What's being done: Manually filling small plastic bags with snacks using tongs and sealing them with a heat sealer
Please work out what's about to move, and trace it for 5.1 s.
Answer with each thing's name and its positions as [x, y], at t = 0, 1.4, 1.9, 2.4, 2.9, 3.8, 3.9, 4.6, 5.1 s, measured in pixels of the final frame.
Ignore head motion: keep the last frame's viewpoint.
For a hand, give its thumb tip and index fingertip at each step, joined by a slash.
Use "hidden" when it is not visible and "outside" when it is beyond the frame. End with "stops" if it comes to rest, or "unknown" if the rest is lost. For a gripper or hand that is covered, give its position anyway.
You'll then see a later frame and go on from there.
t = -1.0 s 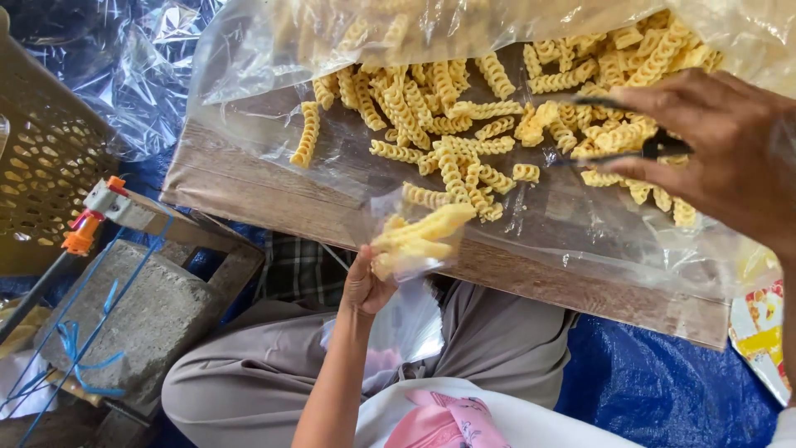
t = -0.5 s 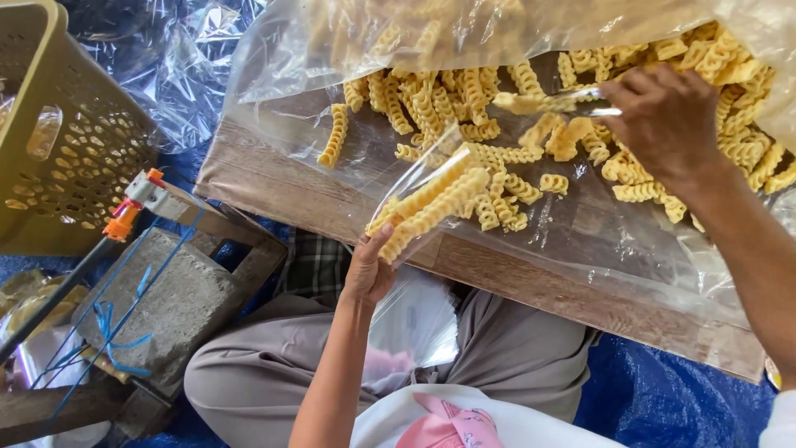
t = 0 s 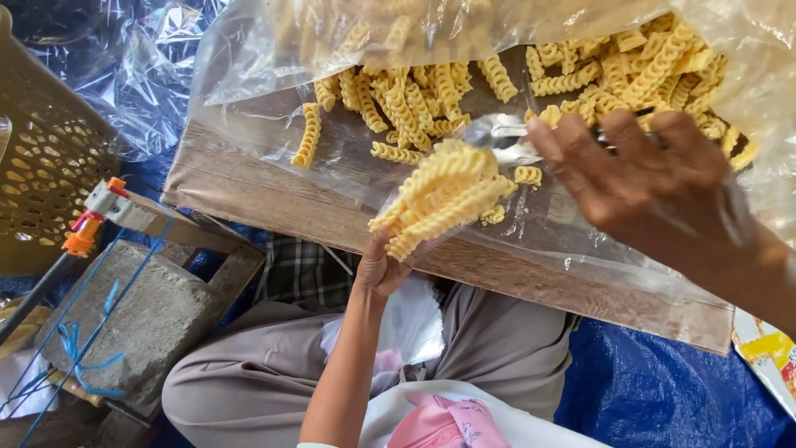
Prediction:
small clear plastic snack bag: [442, 199] [461, 203] [473, 210] [426, 189] [438, 198] [354, 288] [334, 286] [259, 330] [238, 320]
metal tongs with black grips: [547, 134] [622, 144] [592, 190] [581, 150] [566, 172] [542, 208] stops
left hand: [389, 230]/[407, 211] [403, 225]/[430, 207] [410, 231]/[434, 208] [363, 228]/[414, 195] [375, 213]/[406, 187] [218, 334]/[327, 212] [358, 291]/[315, 211] [193, 283]/[216, 275] [203, 298]/[209, 277]
right hand: [603, 123]/[552, 108] [655, 167]/[659, 112] [619, 209]/[609, 164] [588, 181]/[604, 135] [490, 175]/[465, 164] [381, 187]/[369, 211] [333, 216]/[326, 232] [245, 249]/[264, 268] [214, 289]/[220, 289]

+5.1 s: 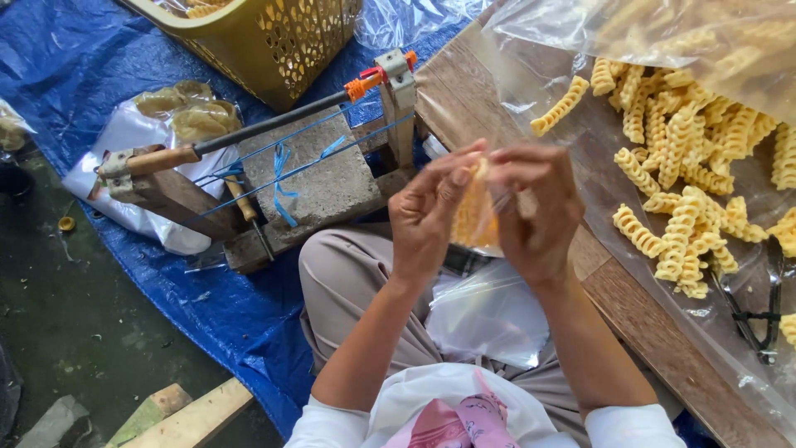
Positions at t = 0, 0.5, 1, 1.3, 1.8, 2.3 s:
small clear plastic snack bag: [479, 208] [449, 209] [380, 223] [321, 175] [308, 181] [310, 183]
left hand: [468, 172]/[480, 158] [384, 166]/[410, 148] [322, 195]/[319, 171] [293, 187]/[281, 177] [244, 157]/[233, 182] [250, 163]/[239, 187]
right hand: [490, 170]/[486, 174] [513, 156]/[500, 174] [412, 181]/[404, 156] [360, 160]/[361, 157] [332, 122]/[337, 125] [337, 129]/[339, 130]

